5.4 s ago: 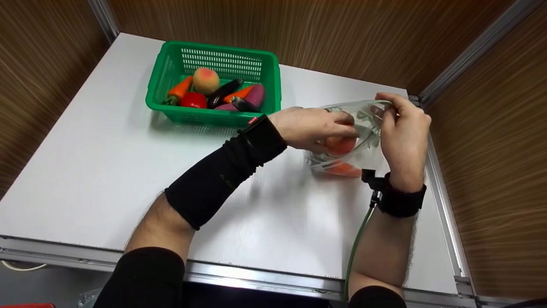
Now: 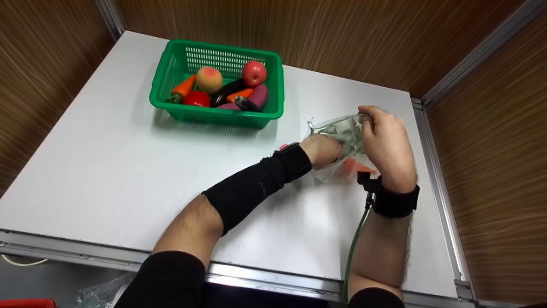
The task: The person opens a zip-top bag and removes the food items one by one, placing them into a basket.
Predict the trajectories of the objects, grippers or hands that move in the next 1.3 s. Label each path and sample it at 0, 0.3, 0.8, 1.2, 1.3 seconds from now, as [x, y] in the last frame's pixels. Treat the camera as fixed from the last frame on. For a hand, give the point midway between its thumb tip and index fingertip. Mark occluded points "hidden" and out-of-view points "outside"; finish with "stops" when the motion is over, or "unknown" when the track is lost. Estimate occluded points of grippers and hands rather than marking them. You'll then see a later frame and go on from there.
orange carrot with green top: hidden [360, 160] [350, 143] [336, 122] [333, 116]

